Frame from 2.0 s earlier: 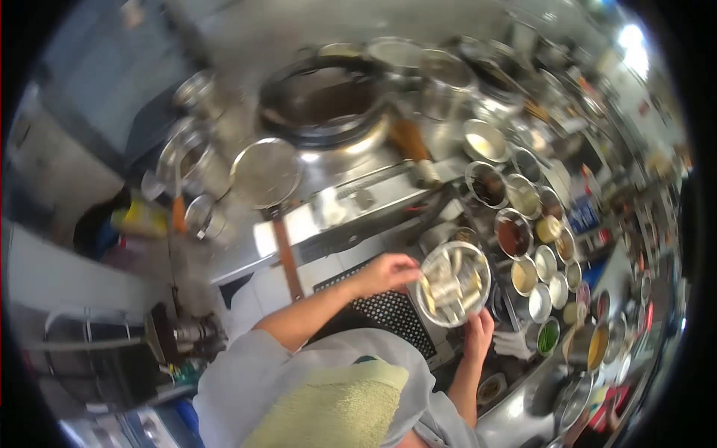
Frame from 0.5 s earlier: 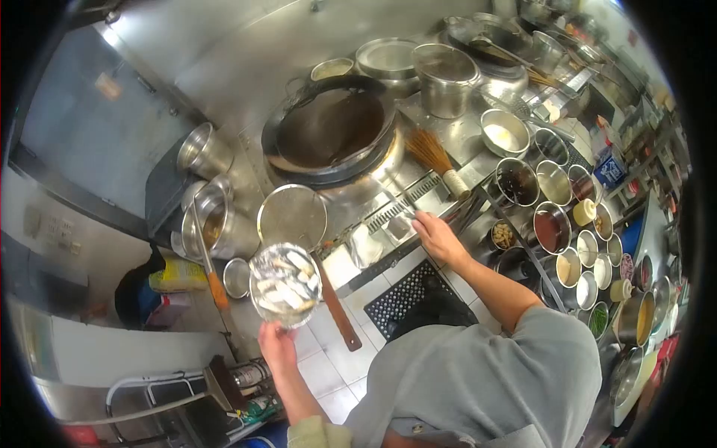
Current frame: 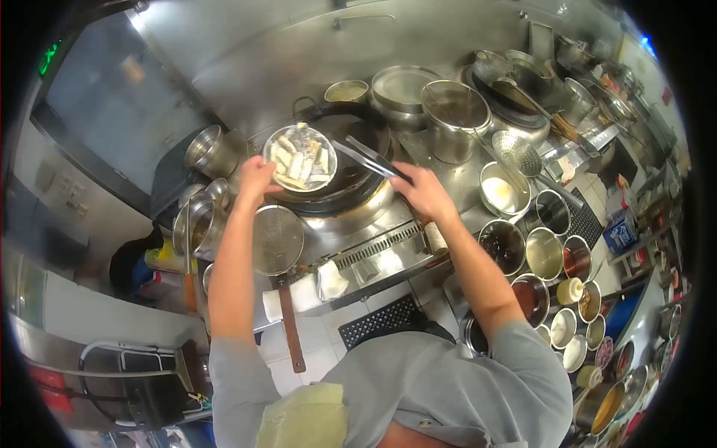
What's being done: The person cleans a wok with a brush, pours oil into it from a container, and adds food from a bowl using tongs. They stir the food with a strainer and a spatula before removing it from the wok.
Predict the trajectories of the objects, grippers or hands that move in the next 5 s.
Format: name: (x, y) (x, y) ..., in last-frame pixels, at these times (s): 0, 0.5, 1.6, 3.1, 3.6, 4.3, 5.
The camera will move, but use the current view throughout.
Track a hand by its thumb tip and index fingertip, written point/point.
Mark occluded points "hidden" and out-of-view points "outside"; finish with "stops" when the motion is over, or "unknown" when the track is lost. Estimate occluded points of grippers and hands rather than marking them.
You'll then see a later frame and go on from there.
shallow round metal bowl: (300, 158) (329, 155) (338, 133) outside stops
metal tongs with black grips: (373, 160) (343, 142) (369, 122) outside (374, 356) (281, 323) (215, 288)
batch of eggplant strips: (300, 159) (327, 166) (335, 155) stops
mesh strainer with metal handle: (456, 105) (456, 105) (456, 105) (456, 105) (456, 105) (456, 105) (400, 72)
left hand: (274, 164)/(269, 169) (307, 150)/(306, 149) (294, 132)/(292, 128) outside (388, 384)/(397, 382) (209, 308)/(206, 308) (238, 301)/(227, 293)
right hand: (394, 180)/(396, 164) (363, 148)/(371, 145) (410, 137)/(411, 131) outside (384, 419)/(407, 385) (529, 231)/(524, 231) (461, 147)/(456, 132)

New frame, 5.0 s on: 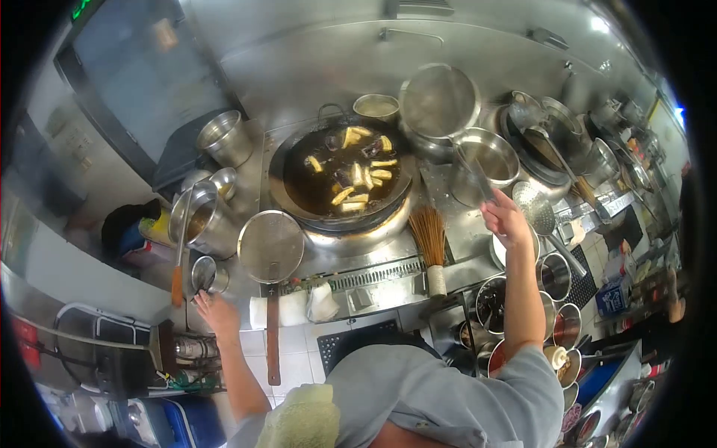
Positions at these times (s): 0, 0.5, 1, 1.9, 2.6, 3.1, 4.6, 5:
mesh strainer with metal handle: (439, 102) (345, 124) (337, 138) (387, 88) (376, 124) (365, 113) (427, 116) (490, 144)
left hand: (225, 306)/(216, 296) (230, 356)/(224, 352) (304, 320)/(302, 323) (303, 383)/(303, 386) (298, 379)/(303, 381) (292, 373)/(296, 374) (296, 366)/(300, 366) (296, 384)/(297, 383)
right hand: (488, 204)/(486, 185) (427, 219)/(420, 193) (413, 266)/(411, 243) (448, 230)/(452, 204) (422, 232)/(421, 212) (404, 237)/(404, 217) (465, 227)/(472, 211) (538, 228)/(514, 214)

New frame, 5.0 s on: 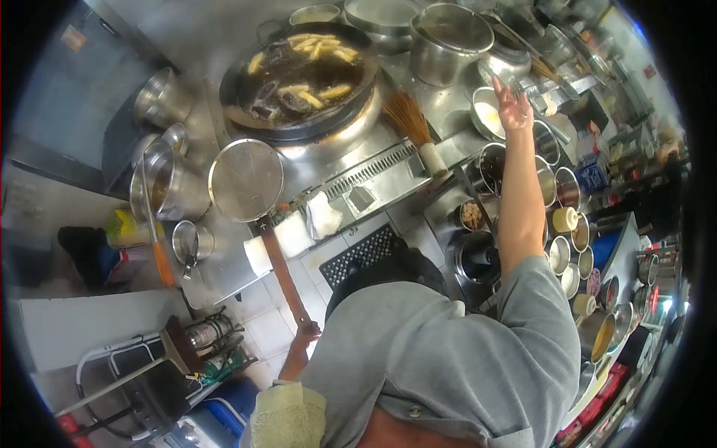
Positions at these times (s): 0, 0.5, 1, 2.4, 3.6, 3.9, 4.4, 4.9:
mesh skimmer with wooden handle: (247, 179) (247, 179) (247, 179) (247, 179) (213, 168) (192, 121) (191, 123) (193, 113)
left hand: (321, 320)/(321, 320) (324, 316)/(323, 313) (371, 336)/(370, 334) (311, 311)/(311, 311) (308, 299)/(303, 296) (275, 278)/(271, 274) (271, 265)/(259, 259) unknown
right hand: (523, 89)/(494, 80) (422, 216)/(424, 220) (423, 202)/(422, 209) (451, 335)/(448, 337) (462, 347)/(463, 348) (453, 310)/(452, 314) (443, 224)/(439, 219) unknown

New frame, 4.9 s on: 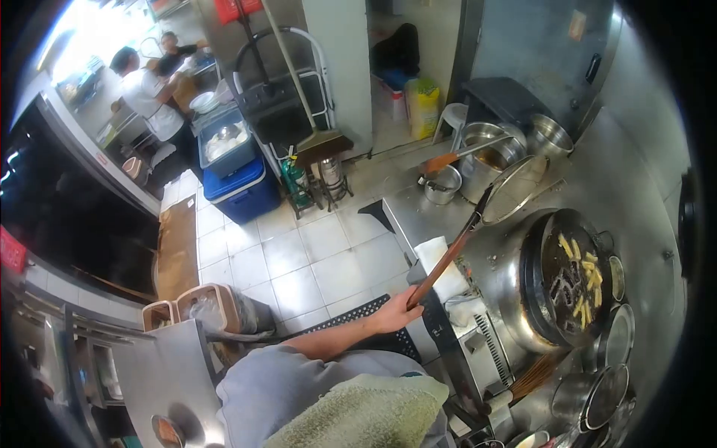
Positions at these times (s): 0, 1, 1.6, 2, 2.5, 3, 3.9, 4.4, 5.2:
mesh strainer with metal handle: (606, 396) (626, 280) (610, 290) (625, 322) (630, 339) (627, 335) (614, 330) (617, 327) (613, 322)
mesh skimmer with wooden handle: (548, 186) (566, 191) (577, 204) (589, 231) (586, 285) (578, 288) (558, 259) (560, 281) (561, 271)

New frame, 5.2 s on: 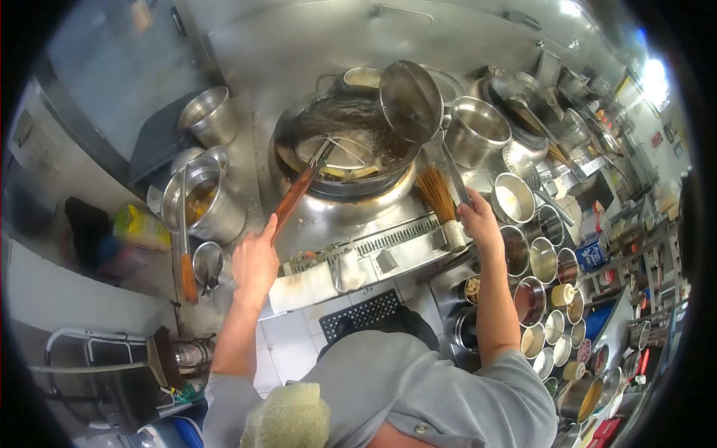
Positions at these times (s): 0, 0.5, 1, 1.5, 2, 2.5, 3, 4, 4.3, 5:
mesh strainer with metal handle: (411, 102) (412, 94) (371, 101) (328, 104) (400, 82) (351, 106) (325, 104) (357, 110) (341, 108) (417, 84)
left hand: (272, 249)/(274, 217) (308, 267)/(300, 237) (313, 276)/(296, 243) (297, 289)/(269, 265) (299, 361)/(300, 374) (308, 349)/(309, 352) (321, 370)/(320, 374) (307, 369)/(307, 368) (329, 389)/(329, 387) (304, 351)/(304, 353)
right hand: (462, 206)/(460, 189) (471, 186)/(469, 166) (435, 160)/(424, 147) (409, 155)/(397, 144) (475, 165)/(471, 143) (416, 165)/(408, 153) (398, 163)/(390, 150) (412, 168)/(404, 157) (400, 163)/(391, 151) (476, 156)/(467, 137)

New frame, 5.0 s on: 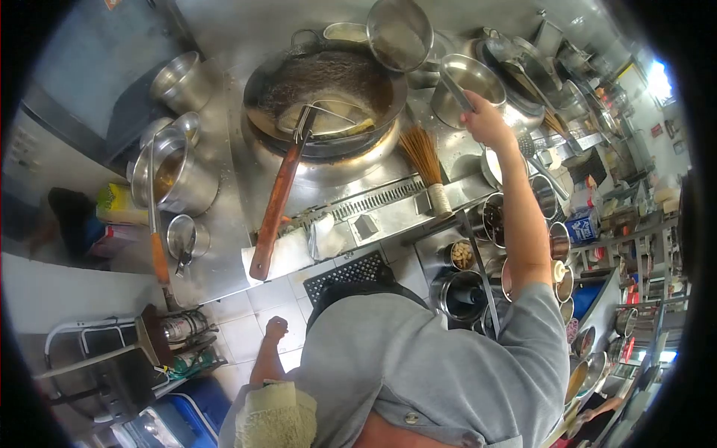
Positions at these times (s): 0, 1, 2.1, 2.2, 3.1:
mesh strainer with metal handle: (400, 35) (305, 66) (294, 41) (307, 43) (403, 88)
left hand: (286, 320)/(286, 322) (253, 333)/(262, 343) (245, 129)/(245, 134) (255, 124)/(254, 129) (340, 166)/(341, 169)
right hand: (466, 116)/(457, 95) (380, 113)/(369, 101) (420, 253)/(412, 243) (422, 260)/(416, 250) (453, 314)/(459, 301)

